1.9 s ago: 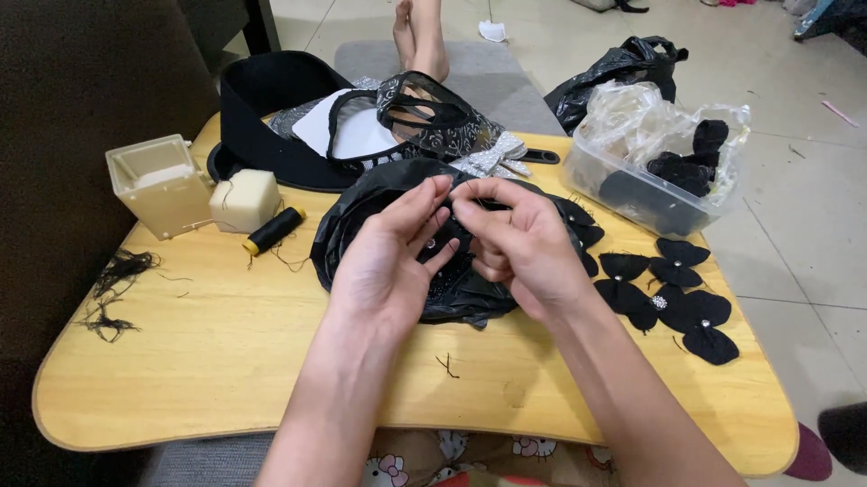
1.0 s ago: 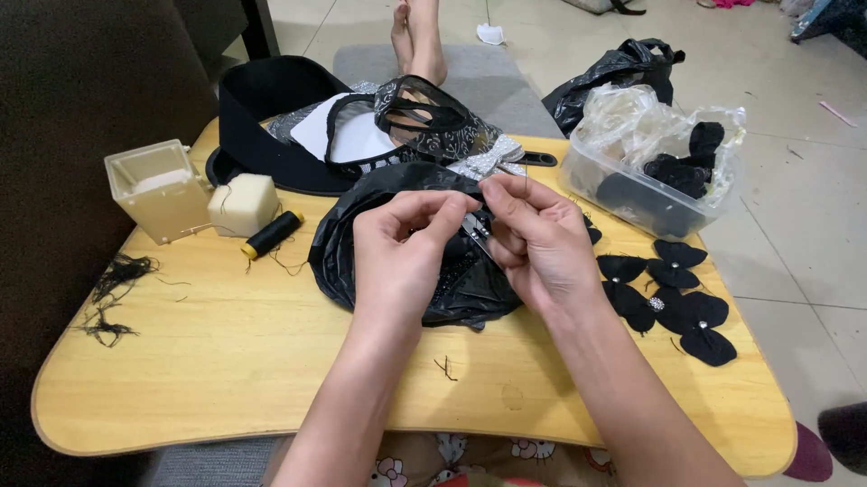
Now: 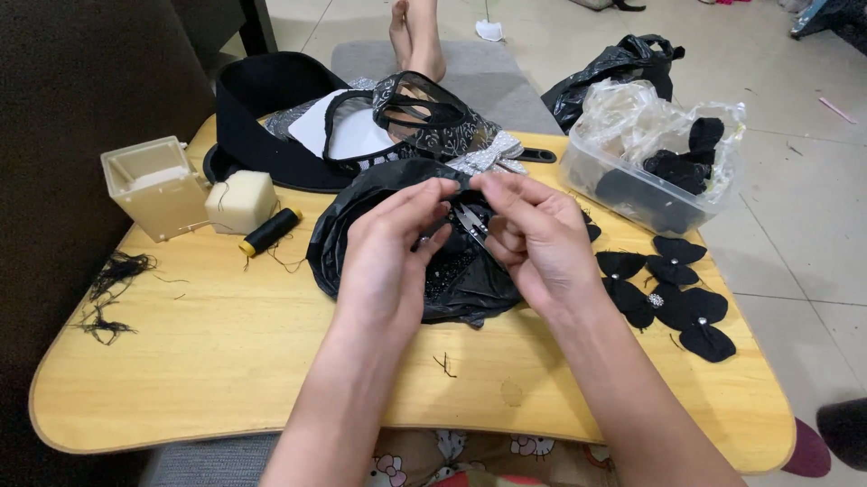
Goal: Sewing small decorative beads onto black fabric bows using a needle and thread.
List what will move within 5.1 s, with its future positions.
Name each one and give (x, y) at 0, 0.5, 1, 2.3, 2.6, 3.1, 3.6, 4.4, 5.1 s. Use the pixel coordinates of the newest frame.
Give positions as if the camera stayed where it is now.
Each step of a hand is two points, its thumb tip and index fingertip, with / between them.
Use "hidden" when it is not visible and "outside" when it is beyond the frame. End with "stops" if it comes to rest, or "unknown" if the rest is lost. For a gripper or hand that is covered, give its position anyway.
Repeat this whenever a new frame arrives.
sewing needle: (477, 180) (468, 194) (522, 181) (534, 174) (532, 176) (530, 176) hidden hidden hidden
strand of black thread: (463, 188) (451, 201) (480, 198) (495, 206) (495, 208) (498, 213) (480, 183) (453, 195) (445, 183)
left hand: (440, 187)/(453, 180) (442, 187)/(458, 186) (460, 195)/(472, 196) (477, 203)/(486, 207) (480, 205)/(489, 204) (487, 211)/(495, 210) (473, 189)/(471, 179) (441, 192)/(448, 191) (311, 165)/(334, 168)
right hand: (487, 181)/(476, 178) (454, 214)/(443, 218) (489, 184)/(480, 175) (500, 171)/(491, 166) (501, 170)/(493, 163) (502, 175)/(493, 173) (482, 186)/(482, 184) (445, 216)/(448, 207) (577, 159)/(560, 164)

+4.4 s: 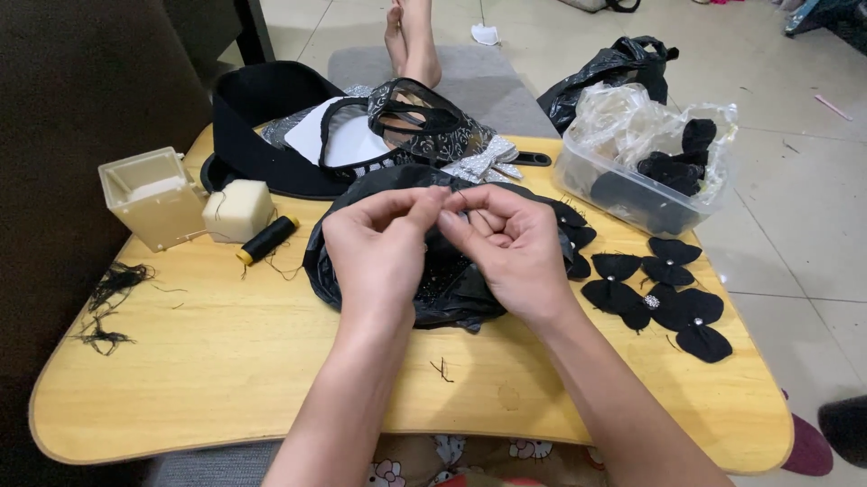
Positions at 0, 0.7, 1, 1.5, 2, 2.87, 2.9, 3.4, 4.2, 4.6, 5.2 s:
sewing needle: hidden hidden hidden (512, 191) (531, 192) (529, 187) (529, 187) (536, 193) hidden hidden (520, 187)
strand of black thread: (446, 200) (438, 188) (437, 189) (448, 196) (465, 207) (471, 202) (471, 202) (467, 203) (471, 210) (461, 210) (464, 212)
left hand: (433, 198)/(440, 196) (304, 173)/(328, 176) (299, 181)/(325, 185) (433, 180)/(413, 151) (458, 201)/(431, 179) (457, 210)/(465, 209) (456, 208)/(463, 208) (452, 210)/(465, 209) (454, 216)/(472, 228) (444, 212)/(462, 223) (447, 220)/(459, 232)
right hand: (438, 221)/(440, 212) (570, 161)/(552, 167) (575, 158)/(560, 161) (466, 192)/(453, 186) (464, 210)/(451, 200) (486, 189)/(477, 191) (486, 190)/(478, 191) (474, 206)/(477, 197) (473, 205)/(472, 202) (465, 216)/(466, 209) (468, 215)/(465, 212)

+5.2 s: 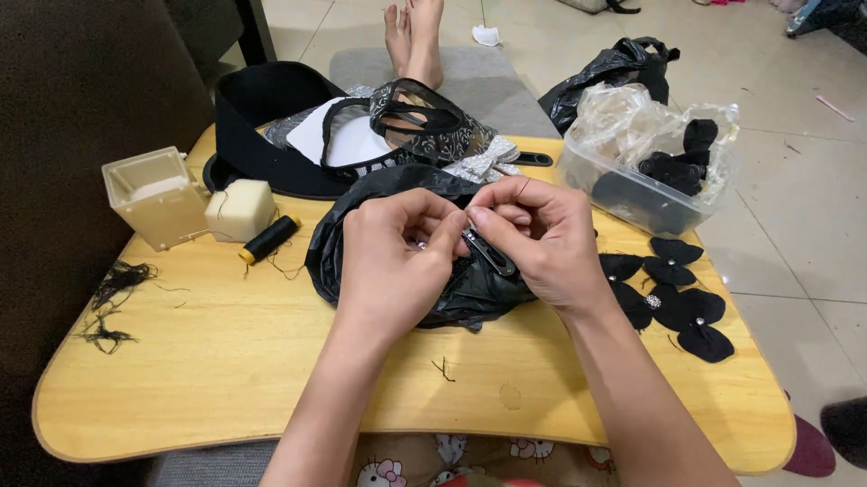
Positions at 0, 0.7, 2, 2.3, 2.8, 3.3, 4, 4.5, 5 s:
sewing needle: (523, 187) (545, 163) hidden hidden hidden hidden hidden (527, 180) (494, 188)
strand of black thread: (466, 211) (464, 183) (456, 199) (458, 206) (468, 204) (463, 208) (471, 208) (499, 228) (493, 192)
left hand: (449, 220)/(462, 231) (382, 184)/(393, 174) (448, 213)/(462, 220) (452, 218)/(467, 225) (433, 220)/(440, 227) (433, 214)/(445, 222) (445, 217)/(455, 224) (477, 236)/(487, 242) (492, 198)/(492, 177)
right hand: (470, 215)/(468, 211) (549, 160)/(533, 165) (457, 209)/(451, 189) (457, 211)/(459, 200) (489, 193)/(488, 200) (483, 202)/(480, 213) (484, 201)/(484, 210) (526, 175)/(522, 178) (501, 188)/(491, 191)

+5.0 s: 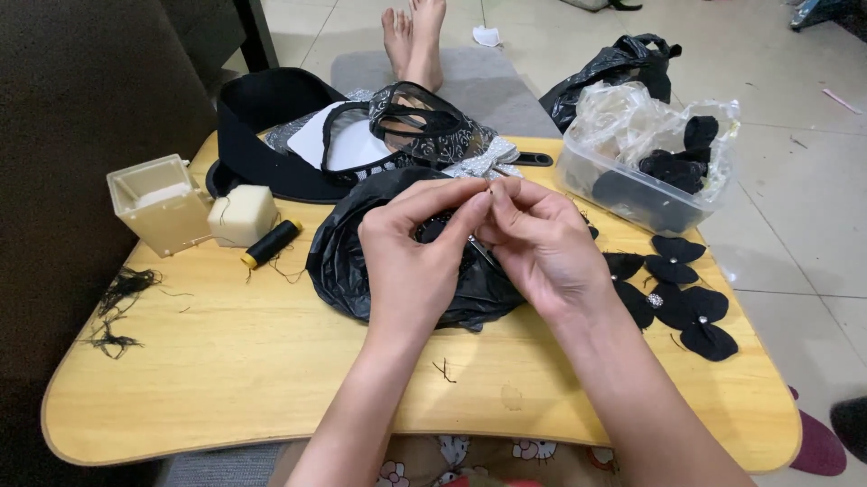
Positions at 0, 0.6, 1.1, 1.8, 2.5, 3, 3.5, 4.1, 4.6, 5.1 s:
strand of black thread: (489, 193) (470, 194) (498, 198) (484, 194) (449, 226) (453, 218) (458, 220) (456, 227) (454, 227) (435, 235)
left hand: (488, 200)/(487, 178) (466, 206)/(473, 205) (454, 252)/(452, 258) (389, 237)/(396, 237) (437, 234)/(439, 241) (429, 227)/(434, 232) (438, 228)/(444, 235) (441, 234)/(454, 239) (438, 239)/(446, 240) (418, 235)/(430, 239)
right hand: (497, 189)/(488, 192) (475, 194)/(468, 185) (586, 147)/(580, 146) (598, 140)/(584, 156) (459, 229)/(451, 232) (469, 210)/(469, 217) (468, 215)/(466, 220) (464, 227)/(459, 234) (468, 212)/(450, 211) (444, 235)/(432, 254)

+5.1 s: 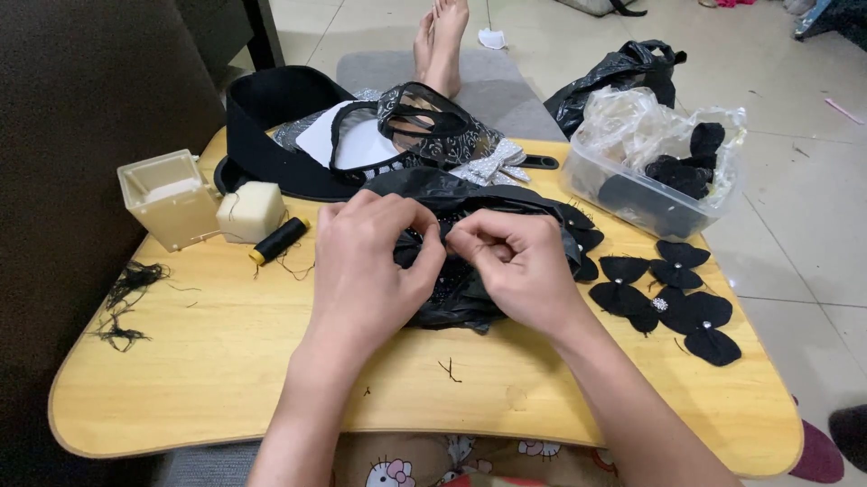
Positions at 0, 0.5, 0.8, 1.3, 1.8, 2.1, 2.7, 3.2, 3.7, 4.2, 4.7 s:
strand of black thread: (444, 234) (459, 231) (462, 216) (476, 233) (450, 212) (486, 221) (470, 236) (459, 216) (455, 208) (474, 211) (487, 214)
left hand: (427, 233)/(440, 237) (439, 243)/(442, 252) (410, 231)/(422, 233) (462, 248)/(470, 240) (388, 224)/(398, 221) (462, 238)/(477, 232) (442, 231)/(445, 233) (427, 215)/(438, 216) (428, 194)/(441, 192) (466, 215)/(445, 198) (477, 226)/(485, 223)
right hand: (453, 234)/(441, 253) (480, 223)/(465, 245) (507, 202)/(494, 222) (490, 212)/(476, 232) (502, 196)/(492, 222) (496, 198)/(489, 227) (473, 212)/(466, 239) (475, 211)/(467, 229) (461, 220)/(459, 211) (475, 211)/(470, 210) (491, 203)/(489, 202)

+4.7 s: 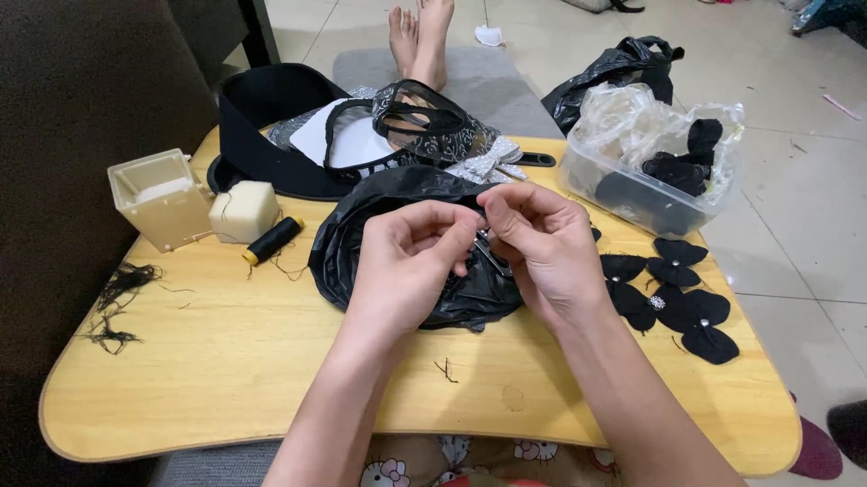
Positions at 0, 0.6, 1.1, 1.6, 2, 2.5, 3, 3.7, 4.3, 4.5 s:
strand of black thread: (482, 211) (471, 196) (458, 205) (468, 211) (480, 216) (468, 201) (466, 212) (453, 208) (455, 216) (459, 222)
left hand: (473, 223)/(481, 221) (445, 212)/(455, 207) (445, 212)/(453, 217) (453, 221)/(460, 228) (460, 229)/(470, 237) (449, 217)/(452, 213) (447, 223)/(459, 224) (426, 214)/(436, 214) (439, 226)/(450, 223) (442, 231)/(454, 227)
right hand: (487, 200)/(484, 199) (494, 187)/(489, 183) (462, 219)/(458, 210) (474, 218)/(466, 217) (499, 204)/(487, 202) (494, 202)/(490, 190) (482, 210)/(475, 211) (483, 205)/(473, 202) (465, 220)/(460, 214) (468, 221)/(462, 220)

